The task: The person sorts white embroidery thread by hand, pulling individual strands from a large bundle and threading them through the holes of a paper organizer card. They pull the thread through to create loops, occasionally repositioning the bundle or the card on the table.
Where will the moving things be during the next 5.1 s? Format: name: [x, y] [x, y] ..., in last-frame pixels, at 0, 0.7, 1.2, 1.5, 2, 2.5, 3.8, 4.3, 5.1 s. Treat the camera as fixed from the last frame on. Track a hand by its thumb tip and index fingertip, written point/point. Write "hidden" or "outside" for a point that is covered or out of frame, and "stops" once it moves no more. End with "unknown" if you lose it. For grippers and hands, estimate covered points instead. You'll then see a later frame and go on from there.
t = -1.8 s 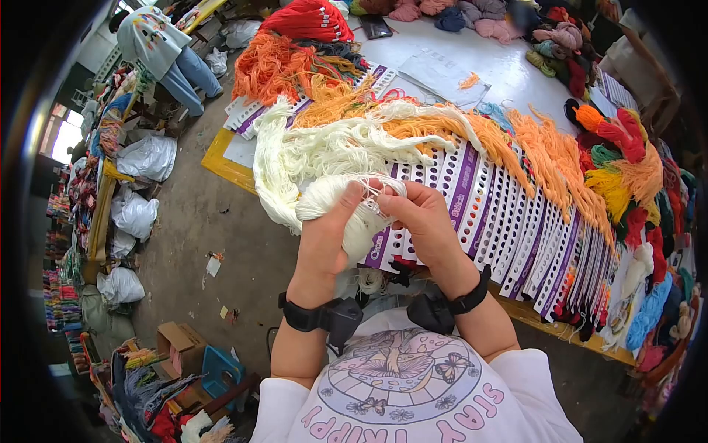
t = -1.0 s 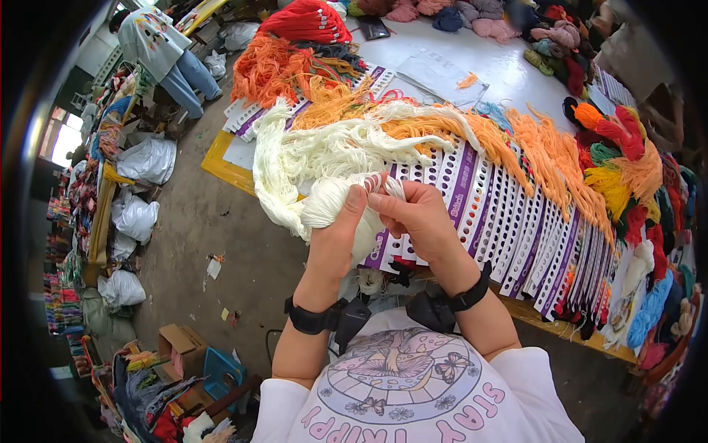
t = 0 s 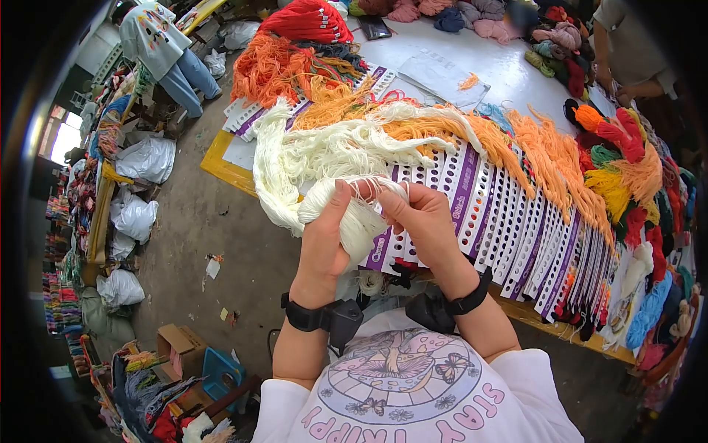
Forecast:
large white thread bundle: [337, 207] [338, 207] [331, 203] [319, 203] [267, 222] [379, 133] [408, 156] [395, 150] [437, 154]
thin bunch of white strands: hidden hidden hidden [382, 184] [564, 220] [613, 216] [570, 193] [558, 192] [572, 189]
left hand: [338, 182]/[365, 179] [351, 185]/[374, 182] [357, 191]/[360, 173] [336, 192]/[347, 181] [153, 208]/[159, 192] [427, 125]/[444, 122] [497, 175]/[498, 174] [470, 160]/[468, 155] [512, 194]/[511, 180]
right hand: [380, 199]/[375, 196] [372, 202]/[367, 199] [373, 206]/[375, 197] [399, 182]/[387, 190] [659, 209]/[655, 213] [586, 191]/[576, 186] [510, 173]/[509, 174] [517, 170]/[514, 174] [516, 179]/[512, 168]

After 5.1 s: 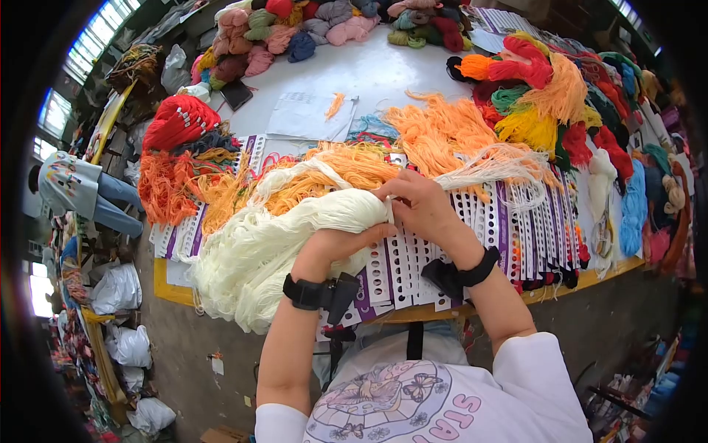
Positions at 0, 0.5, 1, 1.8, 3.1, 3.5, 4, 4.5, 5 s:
large white thread bundle: [299, 230] [287, 221] [290, 217] [283, 208] [173, 349] [161, 396] [188, 423] [238, 364] [248, 356]
thin bunch of white strands: [465, 177] [466, 173] [458, 176] [357, 188] [299, 175] [352, 162] stops
left hand: [393, 226]/[390, 207] [378, 202]/[382, 202] [377, 197]/[383, 192] [350, 203]/[345, 188] [85, 372]/[82, 357] [115, 422]/[109, 407] [159, 432]/[162, 415] [221, 359]/[246, 326] [240, 340]/[247, 318]
right hand: [396, 202]/[384, 195] [394, 191]/[387, 185] [385, 201]/[387, 199] [390, 210]/[380, 203] [321, 229]/[321, 216] [313, 167]/[315, 151] [275, 338]/[261, 329] [266, 362]/[261, 352] [266, 333]/[264, 331]

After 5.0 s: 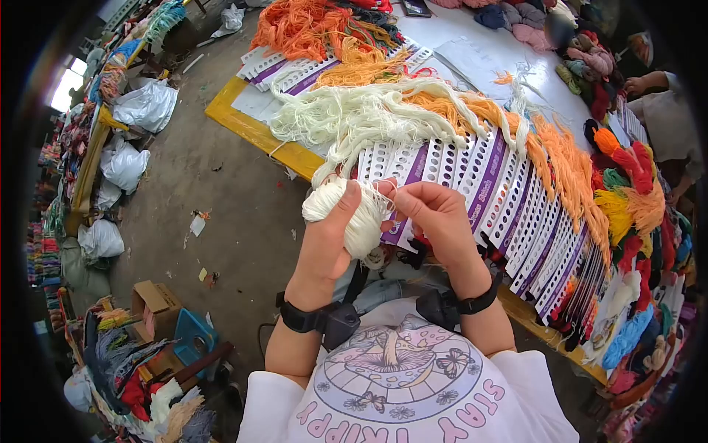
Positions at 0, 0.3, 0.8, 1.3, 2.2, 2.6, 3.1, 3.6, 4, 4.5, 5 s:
left hand: [360, 186]/[372, 172] [376, 194]/[382, 178] [357, 179]/[384, 179] [361, 179]/[380, 173] [354, 179]/[371, 166] [360, 182]/[375, 170] [362, 179]/[377, 171] [356, 173]/[378, 167] [358, 170]/[382, 168] [374, 191]/[376, 174] [371, 188]/[374, 172]
right hand: [399, 199]/[389, 197] [400, 199]/[390, 198] [424, 178]/[396, 199] [425, 175]/[414, 185] [404, 187]/[398, 195] [386, 198]/[384, 197] [389, 192]/[383, 195] [406, 182]/[391, 185] [393, 198]/[385, 197] [402, 190]/[388, 192] [394, 198]/[385, 197]

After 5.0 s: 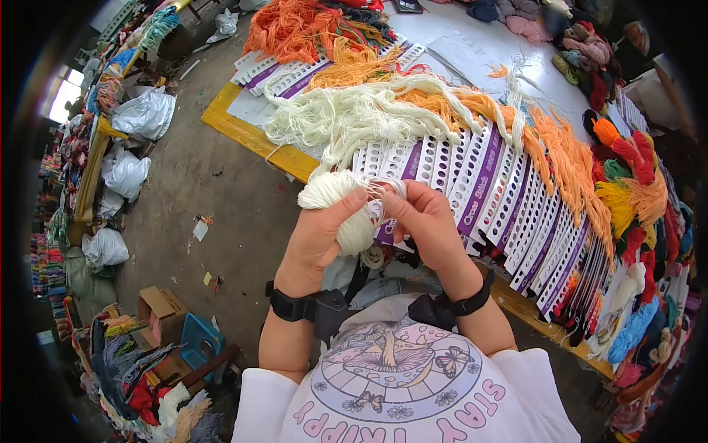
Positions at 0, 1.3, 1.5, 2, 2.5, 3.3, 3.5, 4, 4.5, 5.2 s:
large white thread bundle: [337, 203] [341, 202] [342, 202] [341, 206] [340, 209] [277, 249] [267, 223] [495, 143] [468, 140] [469, 137]
thin bunch of white strands: hidden hidden hidden hidden [387, 184] [566, 247] [624, 268] [608, 219] [601, 217] [589, 216]
left hand: [361, 190]/[364, 173] [366, 186]/[373, 177] [365, 187]/[372, 177] [352, 182]/[367, 175] [349, 182]/[369, 182] [137, 191]/[136, 185] [110, 162]/[114, 150] [565, 177]/[560, 180] [536, 170]/[530, 170] [533, 166]/[533, 166]
right hand: [385, 199]/[376, 198] [391, 192]/[382, 194] [383, 196]/[380, 198] [379, 200]/[373, 197] [381, 195]/[372, 192] [669, 258]/[669, 255] [685, 273]/[684, 269] [581, 178]/[561, 173] [564, 173]/[559, 172] [545, 170]/[541, 170]

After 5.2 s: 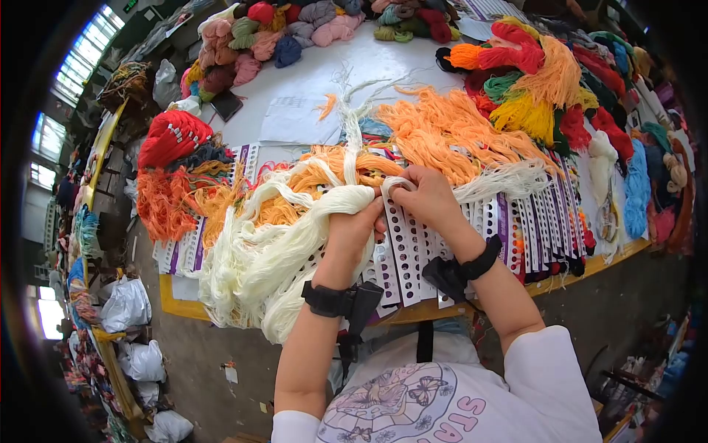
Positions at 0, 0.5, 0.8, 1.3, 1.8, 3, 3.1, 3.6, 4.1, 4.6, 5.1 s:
large white thread bundle: [304, 235] [299, 235] [286, 223] [295, 212] [311, 192] [291, 204] [272, 211] [204, 386] [261, 371] [259, 366] [261, 357]
thin bunch of white strands: [481, 186] [474, 186] [469, 185] [471, 182] [470, 181] [354, 193] [339, 195] [301, 156] [289, 252] stops
left hand: [382, 199]/[384, 196] [364, 201]/[360, 199] [350, 201]/[348, 196] [349, 184]/[362, 190] [359, 184]/[362, 176] [327, 198]/[326, 186] [290, 196]/[287, 188] [143, 436]/[129, 424] [239, 357]/[262, 329] [256, 346]/[268, 330] [261, 335]/[270, 322]
right hand: [397, 191]/[398, 189] [403, 183]/[400, 188] [402, 184]/[397, 188] [401, 195]/[397, 189] [402, 181]/[396, 175] [380, 204]/[387, 184] [379, 206]/[387, 185] [318, 170]/[320, 164] [271, 360]/[269, 354] [277, 332]/[277, 335] [281, 324]/[279, 327]

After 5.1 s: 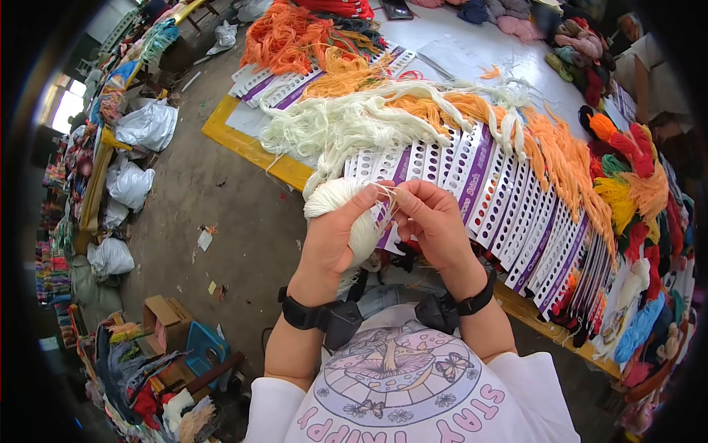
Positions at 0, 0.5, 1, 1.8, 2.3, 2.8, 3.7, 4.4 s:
left hand: [371, 187]/[385, 183] [363, 181]/[379, 183] [337, 175]/[374, 180] [342, 179]/[368, 174] [346, 181]/[375, 181] [351, 184]/[375, 181] [345, 187]/[369, 182] [350, 186]/[357, 180]
right hand: [402, 191]/[390, 193] [396, 188]/[388, 191] [395, 182]/[384, 190] [391, 187]/[380, 190] [383, 197]/[371, 196] [367, 207]/[364, 203] [372, 198]/[372, 200] [370, 197]/[366, 192]

